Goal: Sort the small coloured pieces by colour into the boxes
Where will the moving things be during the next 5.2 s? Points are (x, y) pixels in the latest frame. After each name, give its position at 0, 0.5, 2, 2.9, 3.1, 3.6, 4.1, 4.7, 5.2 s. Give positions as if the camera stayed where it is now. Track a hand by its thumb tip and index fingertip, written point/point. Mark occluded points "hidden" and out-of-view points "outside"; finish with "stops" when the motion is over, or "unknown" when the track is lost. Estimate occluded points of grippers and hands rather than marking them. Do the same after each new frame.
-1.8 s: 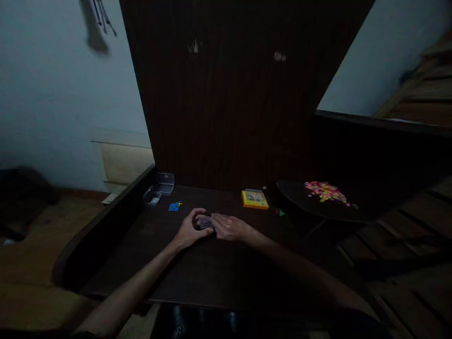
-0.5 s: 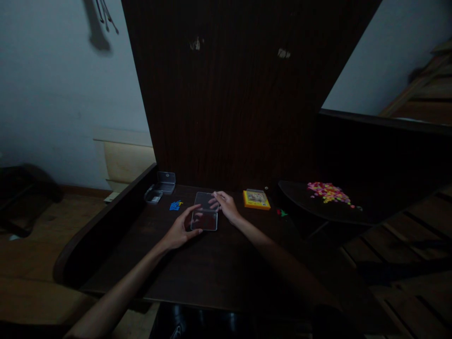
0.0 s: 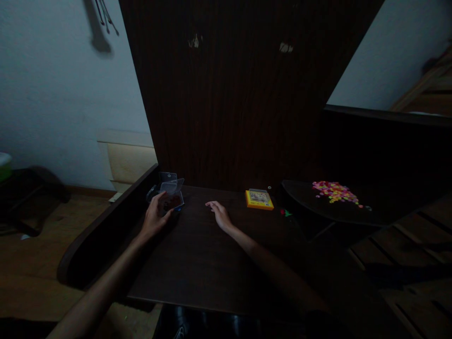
left hand: (173, 209)/(166, 192) (167, 208)/(169, 193) (167, 209)/(173, 198) stops
right hand: (211, 203)/(206, 205) (189, 208)/(183, 202) (177, 209)/(173, 200) (175, 210)/(172, 200) (175, 211)/(174, 201) (174, 213)/(173, 202) (171, 218)/(169, 205) stops

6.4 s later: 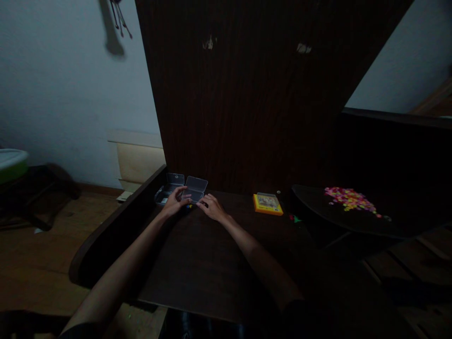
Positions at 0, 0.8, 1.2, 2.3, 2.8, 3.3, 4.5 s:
clear hinged plastic box: (268, 201) (268, 201) (268, 201) (267, 200) (267, 199) (243, 213) (214, 231)
bunch of small pale yellow pieces: hidden hidden hidden hidden hidden (243, 214) (214, 232)
left hand: (192, 200)/(187, 189) (193, 214)/(190, 202) (195, 210)/(193, 200) (193, 210)/(193, 203) (196, 210)/(194, 210) (197, 211)/(198, 204) (217, 240)/(218, 221)
right hand: (197, 204)/(198, 206) (197, 199)/(197, 200) (205, 199)/(202, 196) (269, 207)/(261, 194) (267, 205)/(263, 196) (246, 222)/(238, 209) (220, 242)/(214, 228)

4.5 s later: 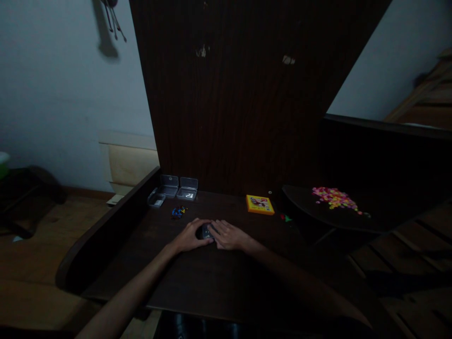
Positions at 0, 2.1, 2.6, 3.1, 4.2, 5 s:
clear hinged plastic box: (208, 232) (220, 213) (213, 206) (166, 193) hidden (186, 203)
left hand: (211, 241)/(212, 222) (210, 224)/(225, 218) (197, 217)/(210, 207) (171, 207)/(158, 194) unknown
right hand: (214, 243)/(208, 229) (204, 210)/(201, 207) unknown

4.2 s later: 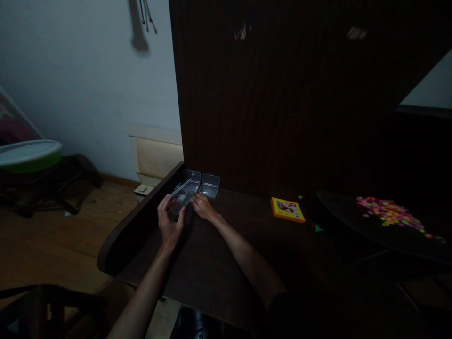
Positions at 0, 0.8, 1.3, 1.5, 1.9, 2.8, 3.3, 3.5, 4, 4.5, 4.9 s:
clear hinged plastic box: hidden (212, 207) (234, 199) (235, 196) (231, 193) (236, 198) stops
yellow hinged box: (287, 210) (287, 210) (287, 210) (287, 210) (287, 210) (286, 209) (285, 208) (285, 209) (276, 218) (275, 219) (266, 225)
right hand: (189, 200)/(190, 206) (210, 219)/(205, 213) (225, 207)/(224, 209) (227, 204)/(226, 206) (223, 201)/(221, 202) (281, 203)/(279, 195) (284, 217)/(277, 200) (283, 218)/(276, 201) (277, 229)/(268, 209) (281, 234)/(269, 208) (273, 227)/(263, 212)

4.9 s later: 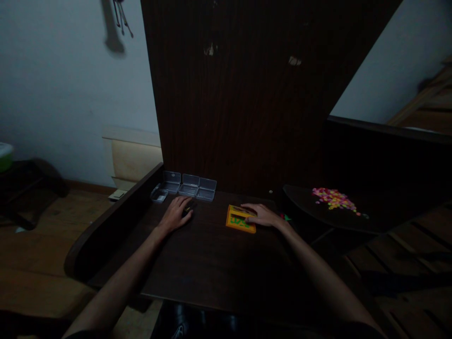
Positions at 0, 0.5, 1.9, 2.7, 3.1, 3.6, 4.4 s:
yellow hinged box: (242, 218) (237, 216) (208, 190) (203, 191) (195, 193) (190, 194) (191, 196)
bunch of small green pieces: (239, 222) (233, 225) (202, 210) (191, 219) hidden hidden (185, 216)
left hand: (192, 212)/(194, 200) (224, 230)/(222, 207) (198, 216)/(211, 184) (183, 218)/(202, 191) (174, 220)/(189, 199) (169, 219)/(182, 206) (167, 219)/(182, 210)
right hand: (248, 220)/(240, 207) (246, 204)/(245, 204) unknown

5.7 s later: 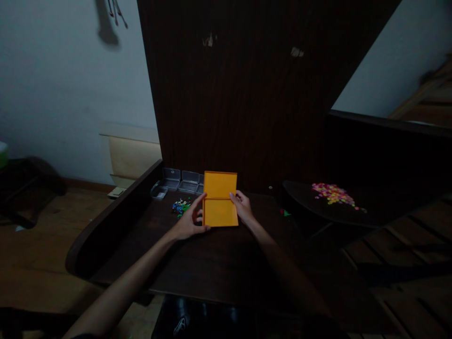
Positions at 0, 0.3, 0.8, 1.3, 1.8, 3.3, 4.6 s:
yellow hinged box: (220, 199) (231, 200) (229, 194) (228, 193) stops
left hand: (210, 229)/(206, 195) (219, 221)/(219, 209) (217, 209)/(219, 211) (215, 208)/(218, 212) (212, 208)/(217, 210) (190, 208)/(190, 203) (191, 211)/(191, 204)
right hand: (231, 194)/(230, 196) (241, 198)/(240, 200) (237, 192)/(237, 196) (235, 191)/(235, 193) (235, 190)/(235, 192) (241, 197)/(239, 199) (234, 206)/(234, 209)

